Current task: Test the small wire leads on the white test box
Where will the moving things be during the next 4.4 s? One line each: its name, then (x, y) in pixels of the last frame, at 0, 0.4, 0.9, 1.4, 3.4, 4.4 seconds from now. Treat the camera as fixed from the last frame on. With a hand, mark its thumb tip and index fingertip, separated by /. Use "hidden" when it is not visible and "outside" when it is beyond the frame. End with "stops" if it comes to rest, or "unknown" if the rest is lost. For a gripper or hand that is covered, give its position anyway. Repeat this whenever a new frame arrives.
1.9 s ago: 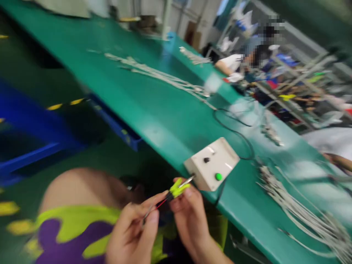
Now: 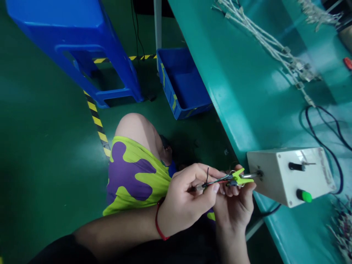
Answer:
left hand: (220, 187)/(215, 191) (217, 187)/(213, 191) (219, 186)/(205, 194) (216, 187)/(202, 194) (213, 185)/(205, 196) (215, 180)/(214, 187)
right hand: (254, 182)/(238, 168) (230, 194)/(228, 184) (273, 194)/(328, 204) (278, 194)/(309, 198) (248, 185)/(230, 178) (248, 181)/(238, 171)

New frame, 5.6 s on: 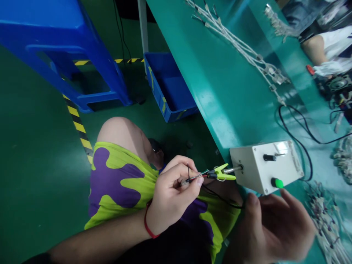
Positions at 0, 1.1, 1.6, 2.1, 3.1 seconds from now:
cable end with small colored wire leads: (192, 179) (194, 193) (202, 208) (200, 202) (191, 182)
left hand: (200, 177)/(195, 187) (201, 193)/(195, 203) (209, 209)/(207, 219) (206, 203)/(203, 212) (199, 182)/(193, 190)
right hand: (248, 195)/(282, 196) (212, 214)/(217, 200) (219, 207)/(218, 206) (218, 199)/(217, 196) (235, 176)/(219, 169)

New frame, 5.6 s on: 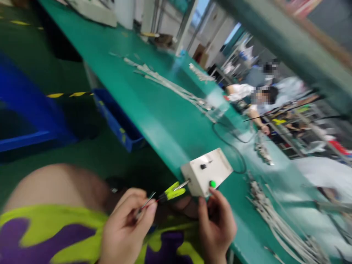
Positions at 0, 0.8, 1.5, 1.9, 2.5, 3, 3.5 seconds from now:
cable end with small colored wire leads: (144, 206) (145, 205) (145, 219) (149, 222) (157, 235) (158, 260) outside
left hand: (152, 204)/(147, 216) (152, 204)/(145, 215) (154, 219)/(144, 236) (162, 226)/(151, 236) (170, 238)/(160, 248) (163, 255)/outside (165, 262)/outside
right hand: (201, 201)/(209, 191) (199, 196)/(215, 183) (161, 228)/(161, 216) (166, 226)/(164, 222) (177, 231)/(172, 237) (171, 249)/(172, 247) (173, 256)/(176, 252)

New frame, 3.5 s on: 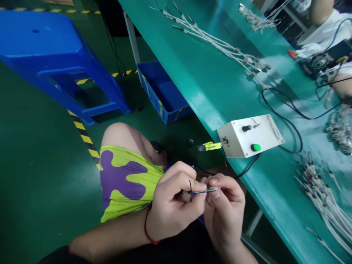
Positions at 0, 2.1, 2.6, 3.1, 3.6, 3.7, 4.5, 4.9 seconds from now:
cable end with small colored wire leads: (199, 192) hidden hidden (212, 204) (208, 215) (209, 215) (200, 188) (199, 186)

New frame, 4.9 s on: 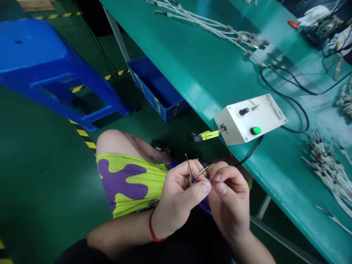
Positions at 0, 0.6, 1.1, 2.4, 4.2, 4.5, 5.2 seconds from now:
cable end with small colored wire leads: (197, 176) (198, 174) (194, 184) (175, 144) (185, 147) stops
left hand: (212, 182)/(202, 189) (211, 179)/(200, 187) (195, 177)/(196, 179) (185, 143)/(180, 147) (190, 149)/(185, 151) (191, 148)/(186, 151) (188, 150)/(182, 153)
right hand: (215, 183)/(218, 183) (223, 173)/(219, 179) (204, 176)/(207, 177) (218, 132)/(207, 130) unknown

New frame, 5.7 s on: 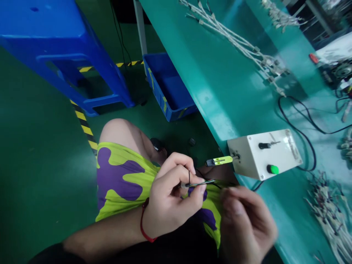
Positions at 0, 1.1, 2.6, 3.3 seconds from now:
cable end with small colored wire leads: (195, 185) (214, 228) (192, 183) (190, 167)
left hand: (200, 187)/(198, 190) (222, 233)/(225, 240) (198, 184)/(197, 189) (197, 169)/(194, 171)

